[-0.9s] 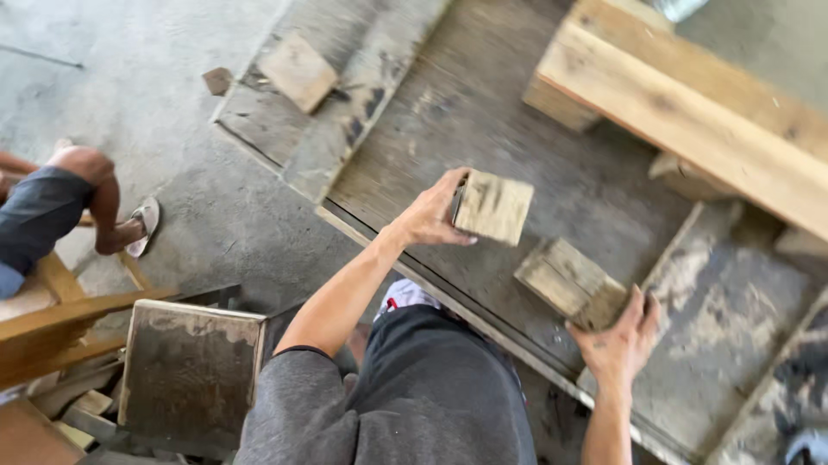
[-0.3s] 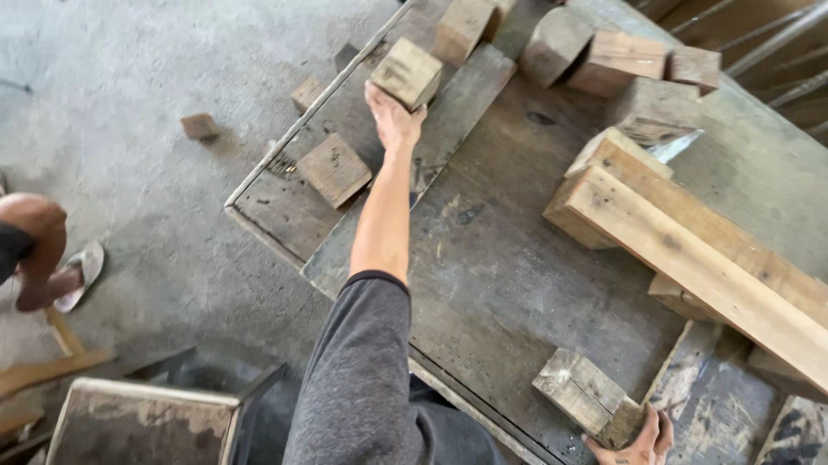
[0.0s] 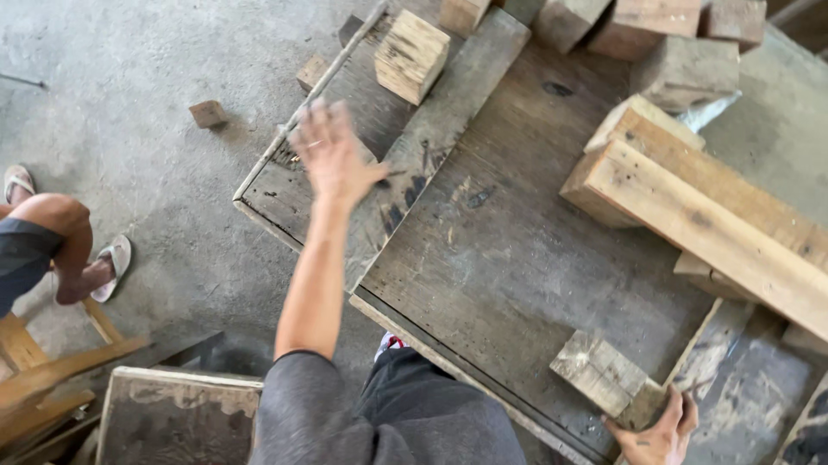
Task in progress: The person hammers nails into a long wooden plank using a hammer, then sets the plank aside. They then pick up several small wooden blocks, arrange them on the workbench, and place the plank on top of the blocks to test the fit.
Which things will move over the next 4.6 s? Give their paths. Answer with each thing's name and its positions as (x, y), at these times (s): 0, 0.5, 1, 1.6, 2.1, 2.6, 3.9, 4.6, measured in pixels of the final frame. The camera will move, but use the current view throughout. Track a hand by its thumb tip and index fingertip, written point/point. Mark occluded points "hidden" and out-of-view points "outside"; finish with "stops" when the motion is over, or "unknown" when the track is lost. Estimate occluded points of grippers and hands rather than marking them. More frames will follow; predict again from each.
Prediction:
small tan wooden block: (314, 146) (483, 266) (549, 345) (559, 332) (557, 348) (538, 343) (538, 347) (544, 348)
weathered cracked wooden block: (598, 372) (598, 372) (598, 372) (598, 372) (598, 372) (572, 380) stops
dark olive-brown wooden block: (644, 407) (636, 415) (626, 407) (620, 401) (626, 409) (626, 409) (627, 411) (612, 413)
left hand: (389, 171)/(345, 108) (437, 294)/(472, 231) (503, 363)/(563, 323) (516, 348)/(547, 295) (505, 346)/(557, 326) (490, 344)/(544, 318) (525, 387)/(570, 338) (524, 385)/(570, 339)
right hand: (607, 419)/(677, 386) (598, 425)/(666, 396) (596, 421)/(658, 390) (585, 418)/(652, 384) (567, 422)/(643, 377) (573, 378)/(590, 342) (610, 447)/(644, 387) (625, 407)/(618, 384)

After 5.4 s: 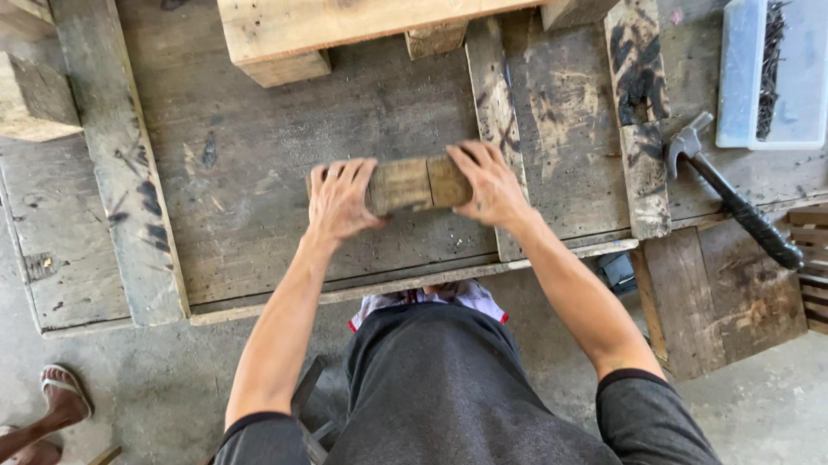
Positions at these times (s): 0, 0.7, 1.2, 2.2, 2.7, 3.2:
small tan wooden block: (339, 189) (329, 87) (332, 89) (375, 199) (396, 239) (318, 238)
weathered cracked wooden block: (400, 186) (395, 80) (399, 87) (433, 204) (457, 230) (472, 220)
dark olive-brown wooden block: (452, 181) (448, 65) (445, 74) (614, 204) (606, 217) (609, 212)
left hand: (386, 225)/(371, 160) (382, 122)/(363, 51) (395, 131)/(360, 59) (421, 236)/(406, 177) (448, 273)/(434, 197) (386, 263)/(370, 182)
right hand: (459, 211)/(452, 146) (453, 105)/(462, 49) (446, 120)/(461, 40) (620, 230)/(637, 176) (616, 247)/(615, 188) (617, 238)/(630, 179)

